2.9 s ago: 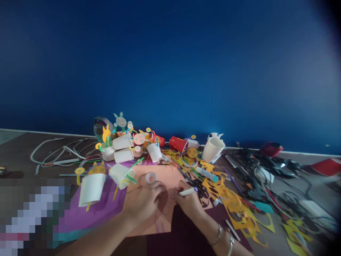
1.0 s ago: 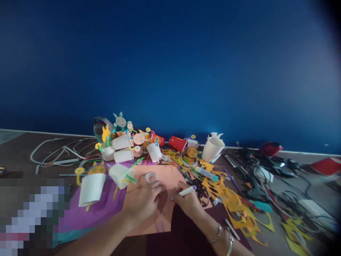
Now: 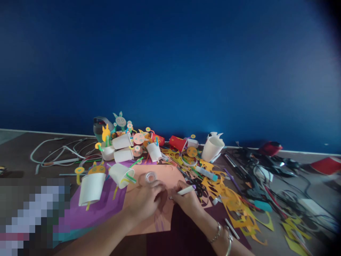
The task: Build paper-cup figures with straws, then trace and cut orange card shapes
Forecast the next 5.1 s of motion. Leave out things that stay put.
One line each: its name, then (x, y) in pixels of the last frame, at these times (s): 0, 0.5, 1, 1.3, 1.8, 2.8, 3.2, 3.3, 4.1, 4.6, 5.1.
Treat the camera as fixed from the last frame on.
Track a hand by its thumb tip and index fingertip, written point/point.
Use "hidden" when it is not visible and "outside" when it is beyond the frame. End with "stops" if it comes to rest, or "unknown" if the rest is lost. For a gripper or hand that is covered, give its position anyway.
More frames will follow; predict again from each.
white marker pen: (183, 192) (183, 196) (181, 198) stops
right hand: (172, 190)/(178, 195) (171, 196)/(178, 199) (170, 199)/(175, 201) (170, 199)/(174, 202) (170, 200)/(176, 203) (171, 199)/(177, 201) (170, 201)/(177, 203) stops

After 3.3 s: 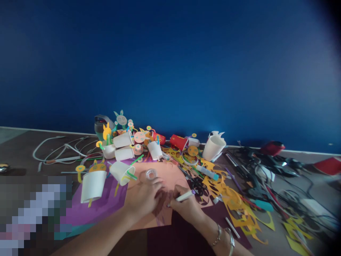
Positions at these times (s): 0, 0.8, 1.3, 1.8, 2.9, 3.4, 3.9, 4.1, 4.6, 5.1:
white marker pen: (182, 198) (182, 198) (181, 197) (181, 198) (196, 185) (195, 184) (192, 184) (190, 185) (189, 187) (192, 183)
right hand: (170, 198)/(177, 201) (171, 199)/(177, 201) (171, 199)/(177, 201) (171, 200)/(176, 201) (184, 177)/(188, 184) (184, 176)/(188, 184) (180, 179)/(186, 185) (178, 180)/(185, 187) (178, 180)/(179, 185) (181, 176)/(186, 184)

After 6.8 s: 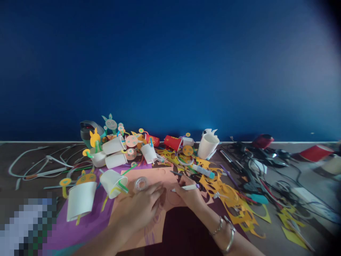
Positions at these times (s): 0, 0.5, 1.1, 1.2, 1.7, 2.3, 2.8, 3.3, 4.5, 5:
white marker pen: (185, 188) (187, 188) (186, 189) (186, 189) (185, 188) (192, 187) (190, 187) (189, 187) (191, 187) (192, 185)
right hand: (176, 184)/(182, 189) (178, 185)/(184, 189) (178, 187)/(185, 190) (178, 187)/(185, 190) (176, 183)/(182, 189) (182, 183)/(187, 188) (181, 185)/(186, 189) (180, 183)/(186, 188) (183, 185)/(187, 189) (181, 180)/(186, 186)

